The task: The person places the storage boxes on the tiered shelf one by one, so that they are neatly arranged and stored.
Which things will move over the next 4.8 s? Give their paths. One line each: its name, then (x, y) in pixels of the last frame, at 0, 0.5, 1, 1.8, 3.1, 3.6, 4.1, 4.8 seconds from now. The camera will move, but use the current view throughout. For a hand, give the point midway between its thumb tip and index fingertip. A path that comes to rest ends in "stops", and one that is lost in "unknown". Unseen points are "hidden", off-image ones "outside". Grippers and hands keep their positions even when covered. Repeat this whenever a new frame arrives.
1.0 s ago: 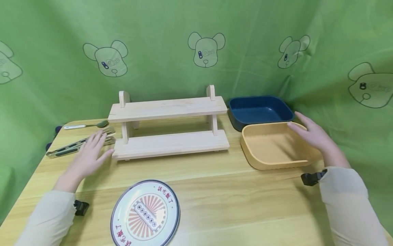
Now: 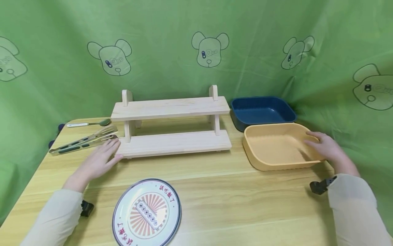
yellow plastic storage box: (282, 146) (283, 145) (283, 144) (284, 142) (250, 100) (215, 92) (193, 89) (181, 92)
right hand: (313, 136) (318, 138) (322, 137) (323, 131) (295, 93) (263, 85) (241, 80) (225, 82)

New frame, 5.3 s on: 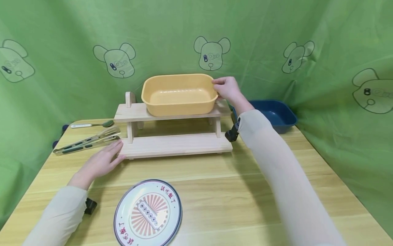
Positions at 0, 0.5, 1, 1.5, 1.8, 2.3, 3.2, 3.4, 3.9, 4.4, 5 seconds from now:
right hand: (223, 85) (221, 84) (221, 85) (222, 85) (227, 83) (245, 84) (289, 101) (296, 105) (304, 115) (300, 119) (299, 119)

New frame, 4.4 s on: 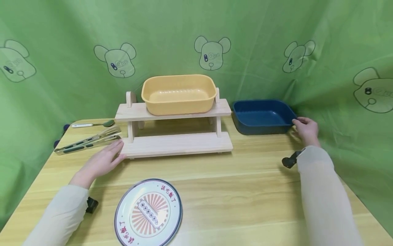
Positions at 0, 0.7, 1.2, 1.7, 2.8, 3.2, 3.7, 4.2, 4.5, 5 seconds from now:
dark blue plastic storage box: (264, 117) (264, 117) (264, 117) (265, 119) (265, 118) (265, 118) (268, 107) (270, 96) (268, 92) (258, 98)

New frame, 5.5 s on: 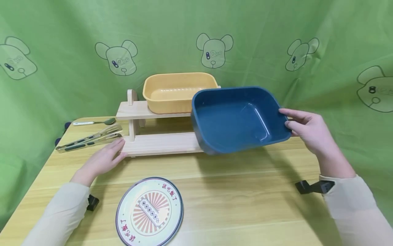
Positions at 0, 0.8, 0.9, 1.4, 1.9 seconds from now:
dark blue plastic storage box: (239, 120) (206, 153) (203, 153) (194, 146) (189, 143)
right hand: (289, 116) (255, 140) (252, 141) (241, 140) (235, 138)

